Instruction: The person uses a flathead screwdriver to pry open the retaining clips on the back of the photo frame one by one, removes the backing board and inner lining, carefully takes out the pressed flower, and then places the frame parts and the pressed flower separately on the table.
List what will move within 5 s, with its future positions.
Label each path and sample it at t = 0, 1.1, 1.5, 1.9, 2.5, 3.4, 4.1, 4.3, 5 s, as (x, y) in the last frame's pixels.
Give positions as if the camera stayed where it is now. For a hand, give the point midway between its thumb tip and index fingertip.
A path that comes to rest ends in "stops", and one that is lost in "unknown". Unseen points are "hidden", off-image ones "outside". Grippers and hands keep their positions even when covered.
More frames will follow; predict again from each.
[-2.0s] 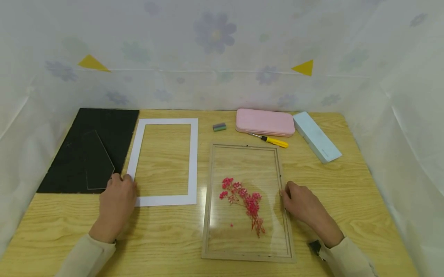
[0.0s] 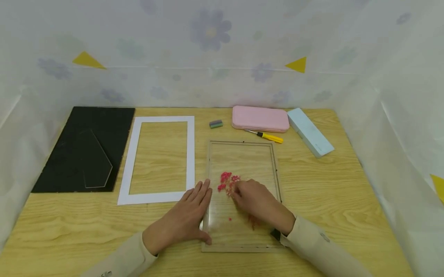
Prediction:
pink pressed flower sprig: (239, 189) (262, 198) (263, 199) (264, 202) (263, 201) (258, 197) (270, 179) (275, 172) (309, 152)
right hand: (236, 197) (265, 212) (271, 217) (276, 221) (275, 220) (272, 214) (283, 195) (288, 189) (317, 166)

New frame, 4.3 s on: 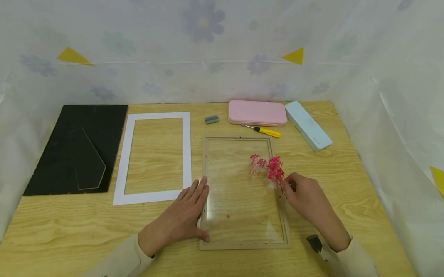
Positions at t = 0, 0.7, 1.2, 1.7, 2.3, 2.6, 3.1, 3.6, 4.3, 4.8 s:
pink pressed flower sprig: (273, 168) (307, 147) (303, 138) (297, 138) stops
right hand: (286, 185) (315, 161) (311, 153) (305, 152) (299, 151) (300, 151) (293, 173) (279, 189) stops

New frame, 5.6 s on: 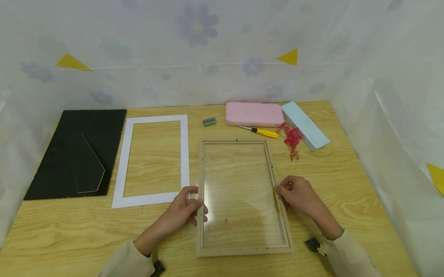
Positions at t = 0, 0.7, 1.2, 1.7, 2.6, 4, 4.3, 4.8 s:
left hand: (204, 196) (207, 195) (208, 195) (207, 194) (209, 196) (211, 200) (210, 200) (207, 200)

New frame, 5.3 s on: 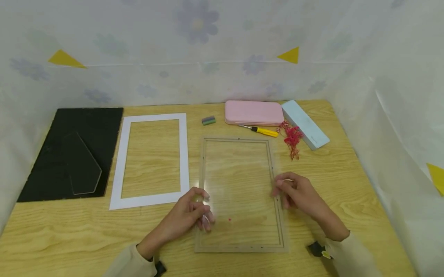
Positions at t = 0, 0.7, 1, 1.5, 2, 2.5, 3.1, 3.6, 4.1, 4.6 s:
clear plastic sheet: (240, 192) (266, 195) (285, 195) (308, 202) (320, 206) (318, 206) stops
left hand: (212, 204) (208, 227) unknown
right hand: (279, 182) (304, 188) (322, 189) (347, 199) (361, 208) (361, 208) (352, 205) (353, 200) (353, 200) unknown

